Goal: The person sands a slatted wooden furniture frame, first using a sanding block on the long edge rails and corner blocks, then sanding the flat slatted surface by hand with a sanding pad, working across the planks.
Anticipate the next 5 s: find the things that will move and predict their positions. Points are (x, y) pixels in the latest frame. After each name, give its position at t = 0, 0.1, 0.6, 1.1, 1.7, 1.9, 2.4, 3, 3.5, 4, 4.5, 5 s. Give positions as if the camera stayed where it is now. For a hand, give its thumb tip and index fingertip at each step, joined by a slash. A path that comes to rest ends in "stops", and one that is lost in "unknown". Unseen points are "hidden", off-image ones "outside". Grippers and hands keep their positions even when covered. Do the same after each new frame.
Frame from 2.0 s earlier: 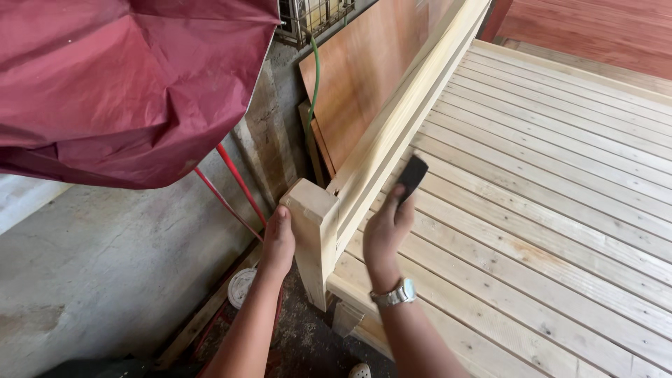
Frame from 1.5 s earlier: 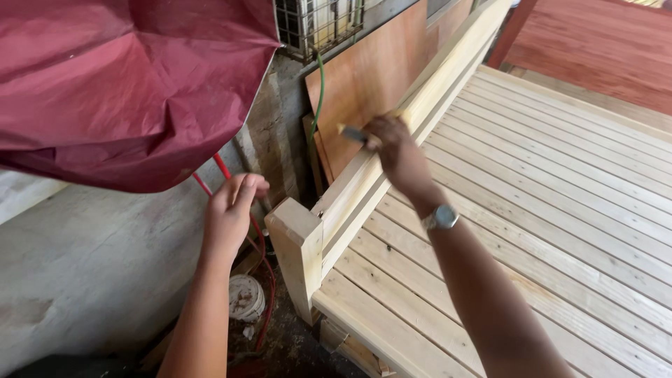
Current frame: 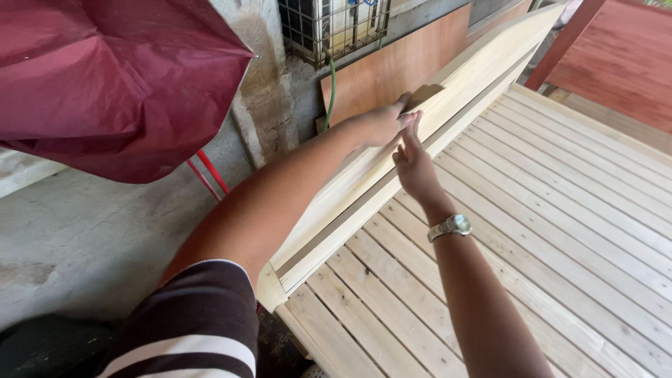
folded sandpaper sheet, black with tan backing: (421, 97) (413, 110) (415, 106) (319, 194) (481, 52) (409, 112) (512, 32) (479, 61) (415, 113) (386, 138) (309, 210) (315, 209)
left hand: (411, 115)/(409, 87) (398, 132)/(399, 99) (413, 123)/(407, 100) (295, 231)/(303, 188) (487, 64)/(479, 41) (404, 132)/(405, 104) (523, 41)/(512, 25) (475, 78)/(471, 53) (419, 130)/(420, 104) (380, 156)/(377, 123) (289, 241)/(316, 199) (289, 254)/(301, 228)
right hand: (398, 151)/(412, 110) (400, 158)/(411, 118) (403, 161)/(407, 119) (402, 141)/(424, 107) (406, 150)/(423, 113) (407, 134)/(437, 103) (402, 144)/(431, 101) (411, 145)/(429, 102) (418, 135)/(435, 105) (392, 158)/(405, 130) (386, 161)/(408, 128) (406, 160)/(417, 113)

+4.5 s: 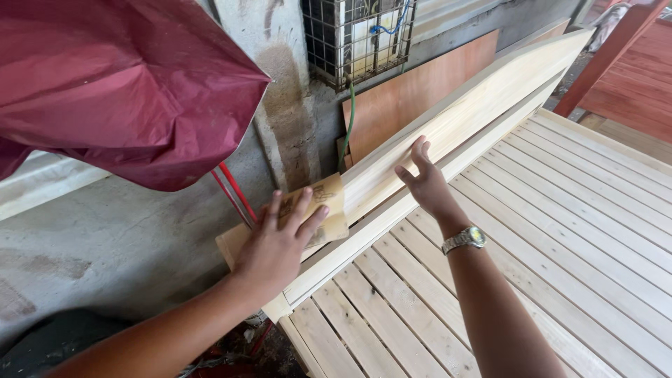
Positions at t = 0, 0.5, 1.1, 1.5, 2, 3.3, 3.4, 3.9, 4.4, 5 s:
folded sandpaper sheet, black with tan backing: (318, 210) (324, 210) (307, 217) (375, 172) (395, 160) (520, 65) (503, 76) (443, 126) (532, 62) (353, 196)
left hand: (297, 239)/(325, 200) (297, 252)/(310, 228) (294, 244)/(314, 209) (362, 200)/(364, 157) (384, 188)/(390, 145) (518, 76)/(522, 38) (504, 92)/(507, 52) (425, 146)/(434, 107) (534, 72)/(534, 39) (329, 225)/(338, 178)
right hand: (397, 168)/(421, 137) (417, 167)/(429, 121) (427, 153)/(404, 122) (425, 152)/(401, 124) (419, 157)/(445, 112) (435, 175)/(431, 138) (433, 176)/(438, 133) (419, 173)/(425, 143) (426, 179)/(423, 150) (403, 190)/(418, 152)

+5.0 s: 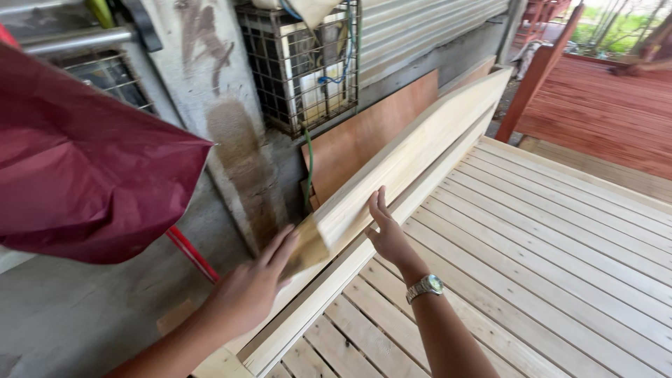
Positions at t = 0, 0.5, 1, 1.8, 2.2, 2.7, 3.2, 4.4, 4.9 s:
folded sandpaper sheet, black with tan backing: (307, 247) (368, 189) (444, 134) (374, 210) (424, 147) (428, 141) (426, 150) (418, 166) (425, 154)
left hand: (284, 281)/(289, 230) (354, 211)/(360, 171) (454, 155)/(460, 135) (397, 174)/(397, 152) (396, 163)/(399, 146) (393, 163)/(396, 149) (391, 164)/(395, 152) (413, 164)/(410, 142) (413, 161)/(411, 142)
right hand: (363, 230)/(372, 191) (360, 237)/(360, 208) (390, 237)/(398, 218) (345, 216)/(360, 196) (423, 136)/(432, 122) (425, 131)/(435, 116) (422, 139)/(430, 124) (400, 160)/(414, 144) (416, 141)/(429, 126)

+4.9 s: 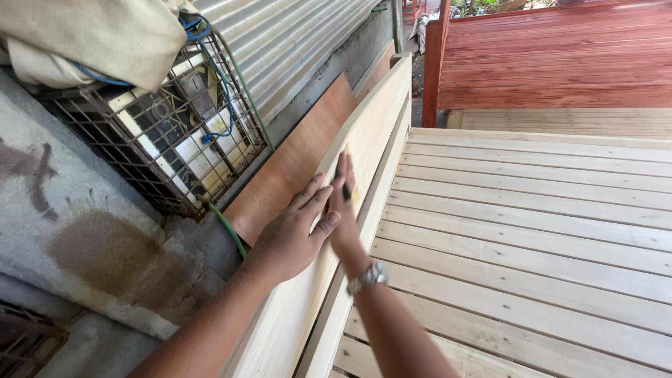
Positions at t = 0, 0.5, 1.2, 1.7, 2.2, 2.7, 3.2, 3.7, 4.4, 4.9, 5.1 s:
folded sandpaper sheet, black with tan backing: (350, 191) (357, 208) (351, 236) (333, 278) (342, 255) outside outside (301, 369) (323, 308) outside outside
left hand: (335, 215)/(326, 186) (338, 217)/(326, 188) (339, 212)/(329, 187) (337, 234)/(315, 194) (338, 232)/(317, 191) (333, 251)/(301, 203) outside outside outside outside outside
right hand: (332, 181)/(341, 155) (355, 197)/(356, 180) (353, 234)/(333, 231) (337, 271)/(312, 266) (356, 240)/(335, 236) outside outside/(260, 366) outside/(259, 367) (312, 315)/(293, 310) outside outside/(289, 344)

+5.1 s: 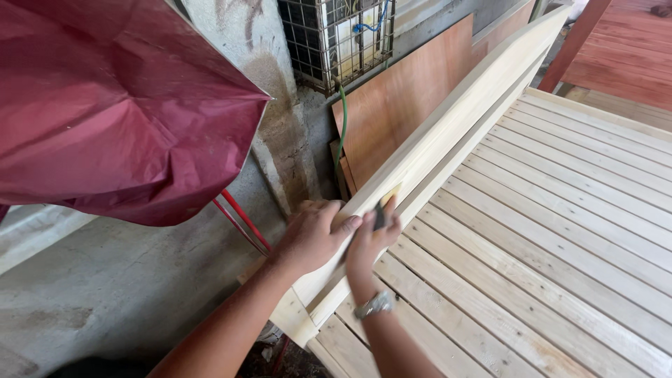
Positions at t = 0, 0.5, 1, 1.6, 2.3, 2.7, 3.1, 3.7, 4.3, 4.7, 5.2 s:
folded sandpaper sheet, black with tan backing: (382, 212) (303, 312) (313, 303) (344, 276) (327, 296) (332, 290) (352, 261) (318, 310) (315, 310) (321, 302) (325, 298)
left hand: (360, 219)/(339, 215) (349, 191)/(339, 213) (358, 188)/(351, 209) (363, 191)/(355, 211) (364, 195)/(355, 213) (364, 191)/(357, 209) (367, 195)/(358, 213) (378, 204)/(360, 213) (378, 215)/(353, 216) (374, 222)/(344, 218) (376, 238)/(340, 216)
right hand: (369, 208)/(396, 196) (291, 306)/(314, 264) (305, 292)/(327, 258) (339, 261)/(359, 234) (322, 291)/(343, 259) (323, 278)/(343, 244) (344, 255)/(361, 223) (319, 300)/(341, 270) (313, 294)/(338, 267) (317, 284)/(343, 258) (323, 277)/(342, 245)

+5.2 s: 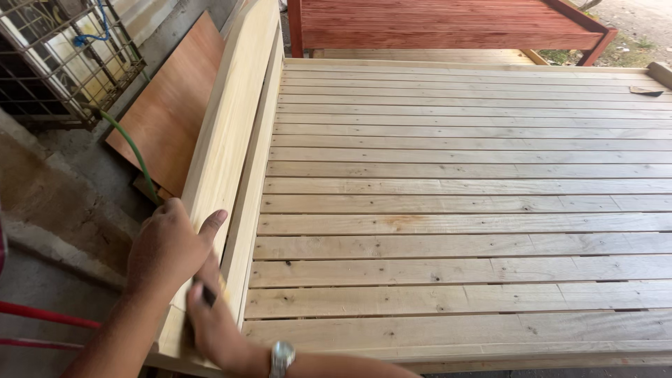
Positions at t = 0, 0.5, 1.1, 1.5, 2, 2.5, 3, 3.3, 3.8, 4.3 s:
folded sandpaper sheet, black with tan backing: (210, 294) (226, 224) (237, 185) (239, 198) (230, 202) (239, 168) (252, 111) (235, 178) (239, 157) (240, 147)
left hand: (224, 215)/(178, 221) (224, 156)/(179, 118) (236, 147)/(205, 118) (235, 152)/(203, 118) (226, 158)/(197, 122) (223, 157)/(185, 127) (230, 102)/(201, 90) (233, 102)/(201, 90) (233, 103)/(200, 93) (244, 111)/(234, 84)
right hand: (195, 276)/(197, 240) (215, 215)/(224, 192) (225, 172)/(220, 160) (226, 184)/(227, 170) (221, 206)/(226, 187) (233, 166)/(235, 155) (249, 103)/(248, 97) (233, 175)/(235, 162) (234, 148)/(239, 136) (228, 136)/(230, 121)

